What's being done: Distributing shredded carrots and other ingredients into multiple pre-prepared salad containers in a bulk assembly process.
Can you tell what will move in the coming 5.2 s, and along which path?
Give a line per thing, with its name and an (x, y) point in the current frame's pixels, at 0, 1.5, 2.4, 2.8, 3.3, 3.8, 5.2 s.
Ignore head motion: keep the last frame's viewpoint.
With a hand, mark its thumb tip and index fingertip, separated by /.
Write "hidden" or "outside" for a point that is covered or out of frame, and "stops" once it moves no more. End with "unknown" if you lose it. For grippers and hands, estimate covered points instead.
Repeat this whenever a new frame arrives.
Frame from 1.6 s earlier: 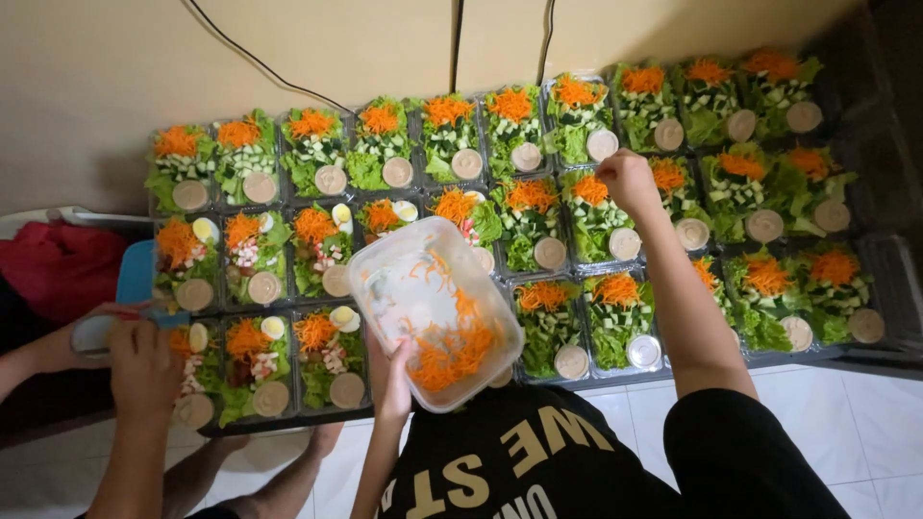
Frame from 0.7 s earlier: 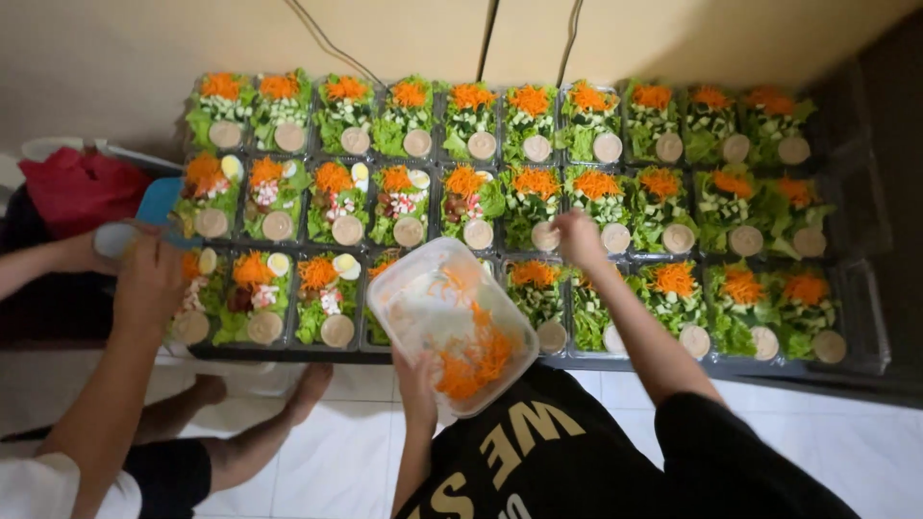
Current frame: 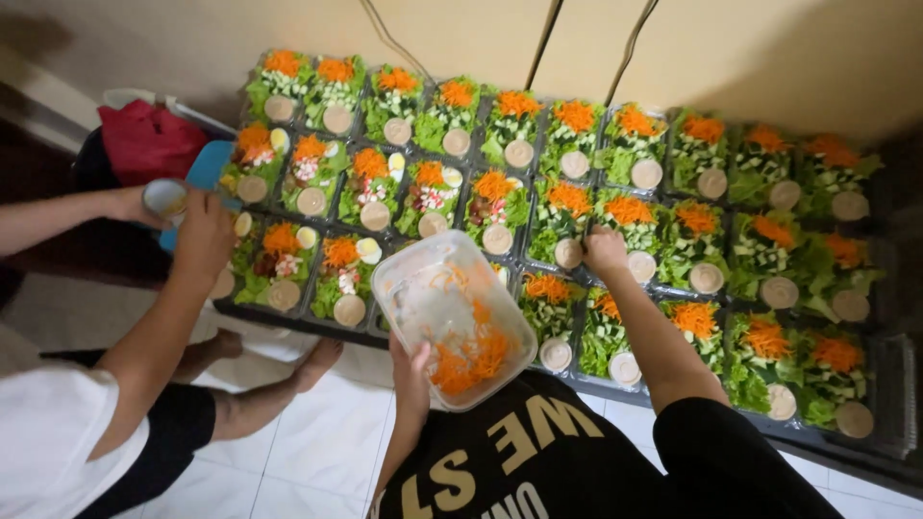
translucent plastic tub for shredded carrots: (453, 320) (623, 380) (600, 412) (600, 417) (525, 462) (526, 439) (621, 344)
left hand: (426, 340)/(394, 316) (602, 424)/(573, 388) (597, 456)/(546, 433) (599, 462)/(543, 433) (539, 512)/(482, 503) (530, 489)/(476, 474) (619, 385)/(558, 353)
right hand: (583, 251)/(588, 249) (624, 441)/(611, 423) (633, 457)/(618, 469) (617, 374)/(609, 379) (563, 300)/(560, 300) (578, 299)/(571, 301) (621, 404)/(613, 386)

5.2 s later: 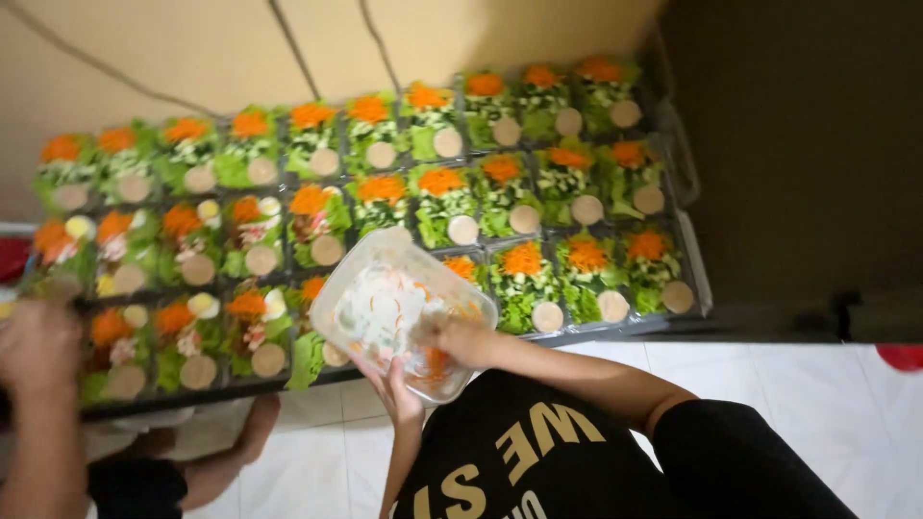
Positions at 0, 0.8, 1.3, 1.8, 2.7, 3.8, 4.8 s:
translucent plastic tub for shredded carrots: (402, 313) (485, 272) (465, 238) (446, 258) (465, 212) (430, 182) (333, 164)
left hand: (401, 351)/(351, 341) (470, 303)/(431, 287) (454, 258)/(415, 259) (437, 279)/(399, 284) (457, 244)/(407, 227) (423, 216)/(367, 199) (319, 196)/(285, 197)
right hand: (438, 365)/(431, 351) (491, 301)/(482, 306) (514, 144)/(505, 143) (527, 149)/(509, 147) (445, 218)/(437, 223) (450, 228)/(452, 228) (329, 189)/(323, 193)

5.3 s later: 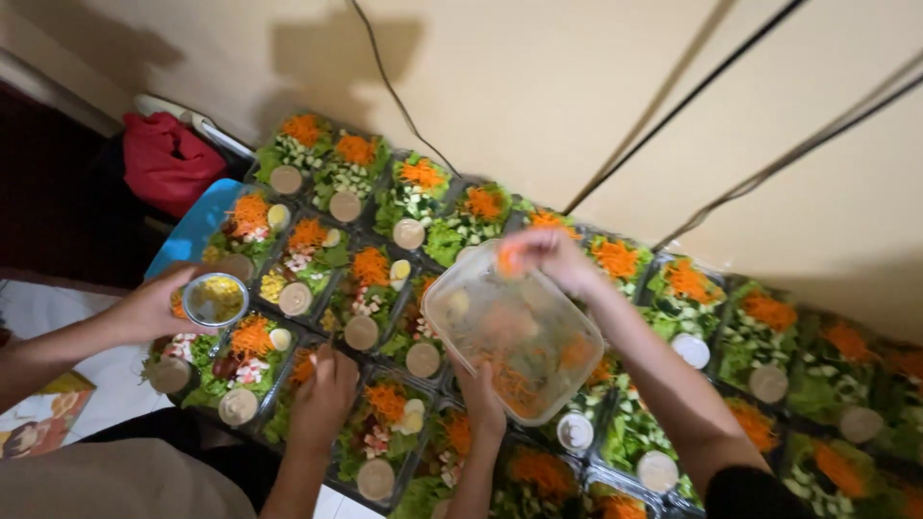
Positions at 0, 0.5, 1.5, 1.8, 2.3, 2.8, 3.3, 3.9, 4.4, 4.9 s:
translucent plastic tub for shredded carrots: (512, 329) (462, 358) (471, 338) (471, 344) (457, 351) (498, 355) (628, 414) (707, 468) outside outside
left hand: (480, 358)/(442, 337) (430, 383)/(405, 368) (439, 365)/(410, 338) (441, 371)/(407, 350) (424, 371)/(393, 360) (349, 364)/(347, 354) (378, 375)/(371, 361) (444, 463)/(444, 444) outside/(706, 505) outside/(702, 516)
right hand: (511, 261)/(498, 249) (492, 212)/(477, 207) (476, 313)/(448, 314) (504, 220)/(493, 230) (506, 214)/(498, 215) (497, 353)/(481, 345) (677, 468)/(648, 442) outside outside outside

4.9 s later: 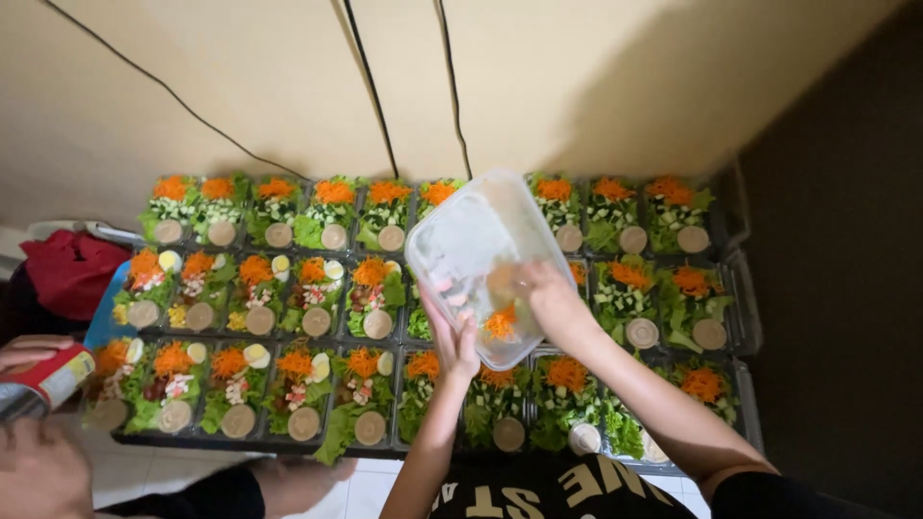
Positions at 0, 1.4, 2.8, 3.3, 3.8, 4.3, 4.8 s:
translucent plastic tub for shredded carrots: (490, 268) (479, 284) (456, 265) (422, 260) (433, 252) (478, 268) (492, 288)
left hand: (472, 318)/(421, 277) (467, 330)/(419, 289) (433, 277)/(403, 268) (401, 280)/(370, 276) (411, 265)/(380, 259) (459, 305)/(421, 276) (471, 346)/(416, 302)
right hand: (518, 304)/(517, 301) (492, 327)/(497, 309) (496, 187)/(490, 191) (517, 179)/(502, 180) (497, 175)/(491, 174) (483, 338)/(483, 337) (486, 369)/(481, 343)

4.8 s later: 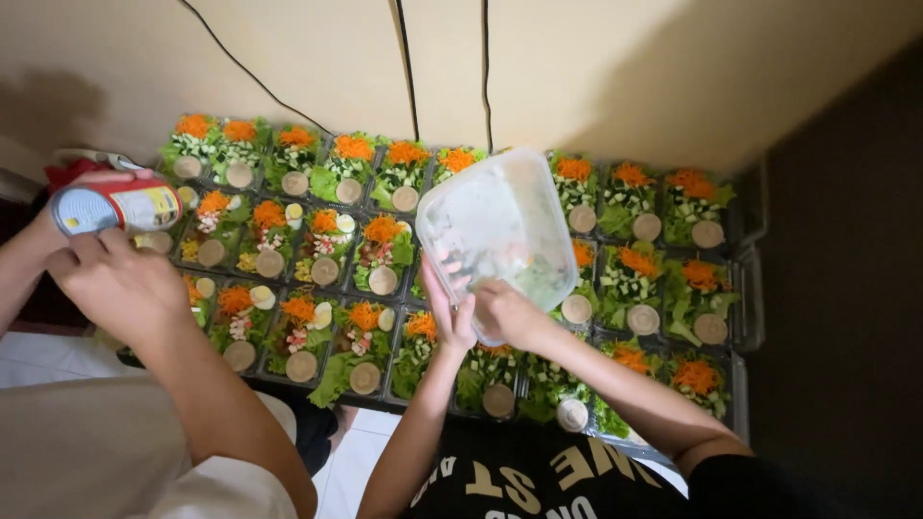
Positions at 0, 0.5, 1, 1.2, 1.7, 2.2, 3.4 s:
translucent plastic tub for shredded carrots: (496, 242) (479, 220) (487, 193) (475, 184) (497, 175) (493, 189) (439, 214)
left hand: (470, 296)/(420, 248) (453, 264)/(428, 238) (458, 236)/(426, 207) (449, 221)/(425, 195) (456, 193)/(438, 174) (464, 214)/(451, 207) (437, 236)/(418, 242)
right hand: (482, 326)/(480, 301) (515, 224)/(509, 220) (485, 255)/(482, 253) (506, 217)/(489, 215) (489, 210)/(480, 209) (480, 211)/(479, 202) (510, 255)/(504, 239)

